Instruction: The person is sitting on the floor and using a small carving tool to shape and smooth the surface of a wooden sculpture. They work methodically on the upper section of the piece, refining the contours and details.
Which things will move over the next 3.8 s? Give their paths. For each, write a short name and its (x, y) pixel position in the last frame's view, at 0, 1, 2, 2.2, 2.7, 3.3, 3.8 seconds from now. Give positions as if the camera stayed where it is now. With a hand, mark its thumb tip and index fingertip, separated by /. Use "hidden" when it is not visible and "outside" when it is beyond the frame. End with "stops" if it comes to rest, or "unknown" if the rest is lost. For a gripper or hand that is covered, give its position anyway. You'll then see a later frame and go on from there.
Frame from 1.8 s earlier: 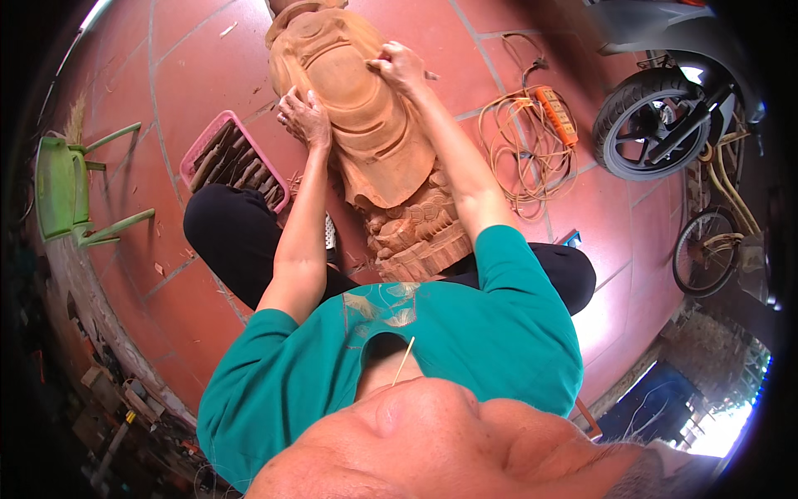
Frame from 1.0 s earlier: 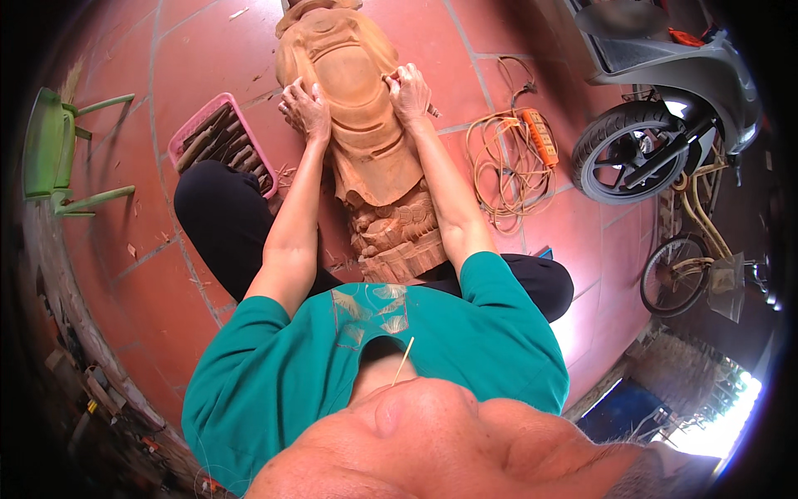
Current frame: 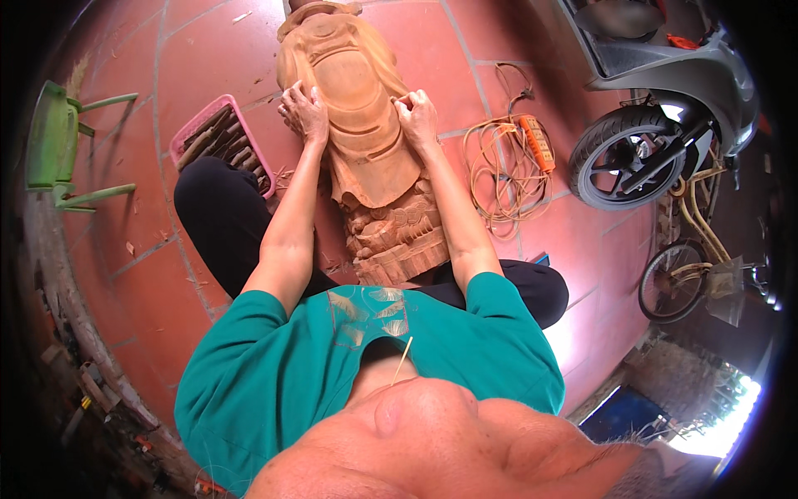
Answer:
dark brown folded sandpaper strip: (415, 116) (398, 97) (396, 86) (402, 96) (390, 62) (395, 86) (401, 86)
right hand: (395, 100)/(401, 102) (379, 76)/(388, 78) (375, 71)/(384, 72) (376, 80)/(384, 81) (365, 51)/(375, 50) (376, 75)/(376, 74) (378, 76)/(381, 75)

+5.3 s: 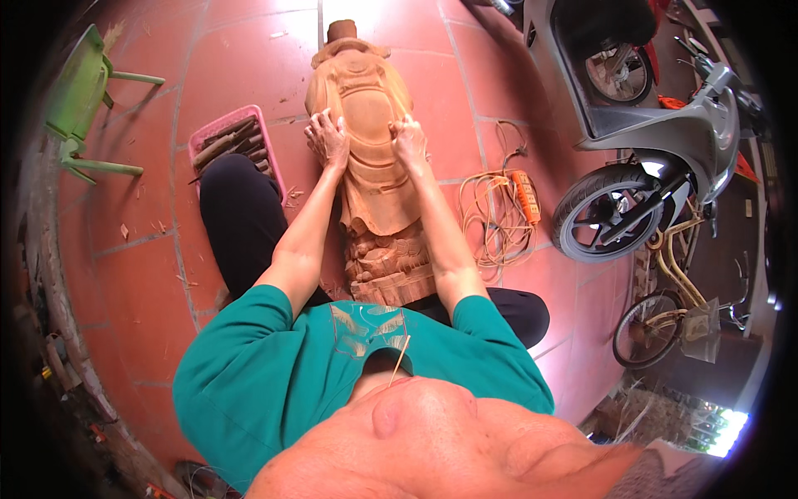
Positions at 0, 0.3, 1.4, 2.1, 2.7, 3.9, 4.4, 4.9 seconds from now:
dark brown folded sandpaper strip: (408, 138) (409, 156) (378, 150) (370, 143) (370, 136) (359, 142) (365, 144) (370, 144)
left hand: (339, 119)/(325, 110) (341, 122)/(331, 111) (382, 148)/(387, 132) (373, 136)/(375, 133) (361, 130)/(362, 122) (359, 126)/(357, 117) (364, 135)/(369, 127) (373, 140)/(377, 136)
right hand: (391, 126)/(393, 129) (405, 150)/(400, 132) (385, 138)/(395, 122) (390, 126)/(389, 129) (382, 131)/(379, 133) (377, 135)/(379, 127) (377, 132)/(376, 131) (383, 131)/(382, 133)

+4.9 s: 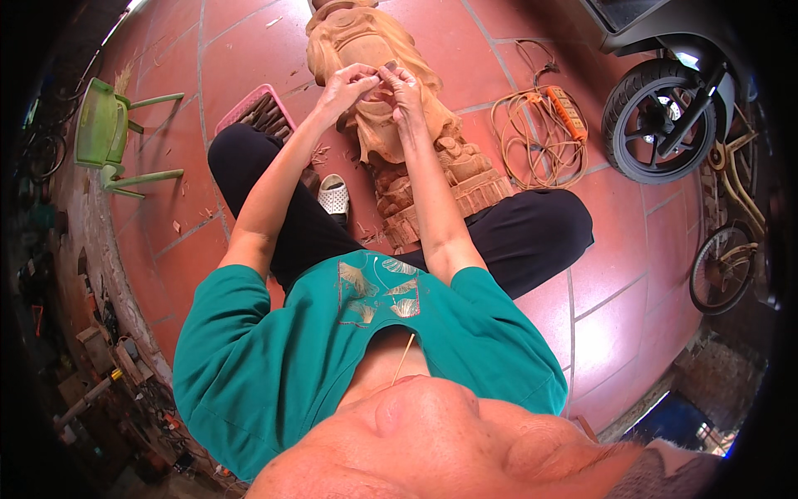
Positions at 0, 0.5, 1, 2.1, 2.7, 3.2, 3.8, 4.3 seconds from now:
dark brown folded sandpaper strip: (373, 82) (367, 86) (364, 82) (362, 56) (367, 71) (372, 67) (374, 70) (382, 68)
left hand: (373, 78)/(378, 74) (367, 76)/(377, 77) (368, 73)/(372, 70) (376, 55)/(384, 49) (374, 70)/(387, 63) (380, 66)/(382, 62) (382, 71)/(378, 69) (386, 71)/(383, 67)
right hand: (382, 67)/(383, 70) (390, 64)/(384, 63) (400, 68)/(394, 69) (410, 87)/(409, 84) stops

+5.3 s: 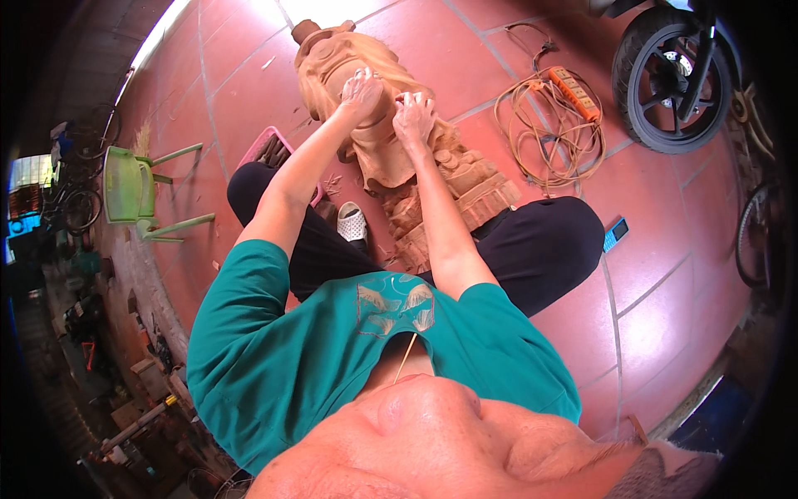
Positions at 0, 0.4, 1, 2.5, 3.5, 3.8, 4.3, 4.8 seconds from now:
dark brown folded sandpaper strip: (364, 87) (360, 89) (363, 84) (355, 82) (342, 71) (333, 73) stops
left hand: (372, 87)/(373, 79) (369, 88)/(370, 82) (371, 86)/(371, 77) (367, 80)/(365, 78) (352, 69)/(358, 68) (340, 68)/(352, 60) (342, 66)/(354, 57) (341, 72)/(353, 58)

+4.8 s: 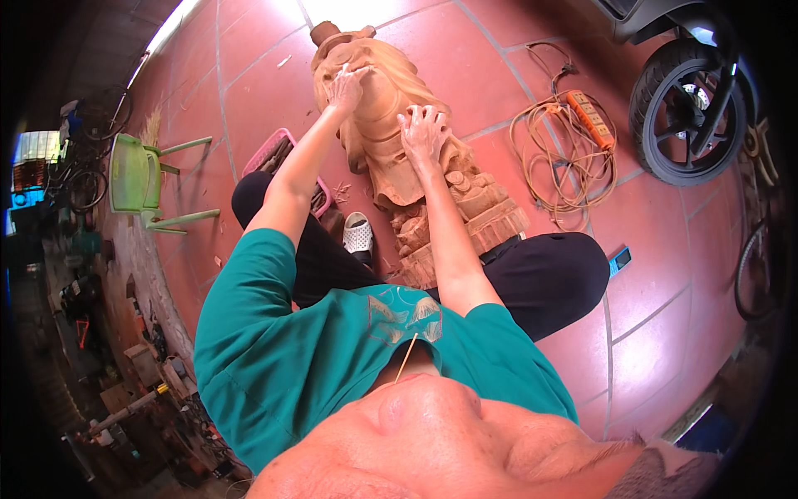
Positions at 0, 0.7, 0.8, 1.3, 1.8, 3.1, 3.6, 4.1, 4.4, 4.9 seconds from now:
dark brown folded sandpaper strip: (348, 84) (343, 82) (338, 90) (338, 90) (349, 91) (322, 102) (326, 104) (327, 100) (334, 84) (350, 72)
left hand: (357, 80)/(371, 67) (350, 79)/(363, 70) (345, 87)/(359, 76) (347, 87)/(358, 74) (354, 88)/(368, 77) (342, 92)/(337, 95) (342, 89)/(344, 86) (342, 87)/(344, 84) (352, 74)/(354, 74) (363, 66)/(366, 67)

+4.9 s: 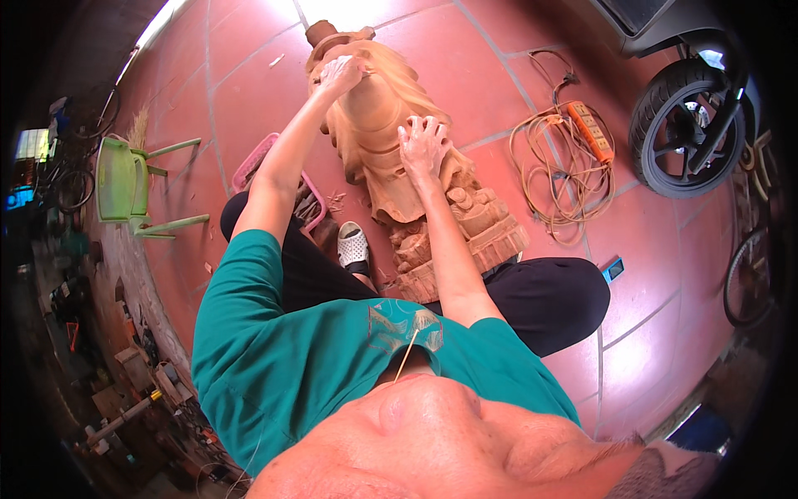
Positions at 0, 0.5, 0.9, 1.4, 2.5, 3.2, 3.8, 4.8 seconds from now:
dark brown folded sandpaper strip: (343, 75) (341, 73) (351, 72) (351, 68) (357, 59) (345, 74) (349, 61) (374, 80)
left hand: (356, 69)/(360, 70) (356, 69)/(360, 70) (366, 66)/(369, 67) (366, 60)/(364, 61) (368, 61)/(369, 61) (356, 65)/(355, 67) (362, 60)/(360, 64) (382, 77)/(379, 78)

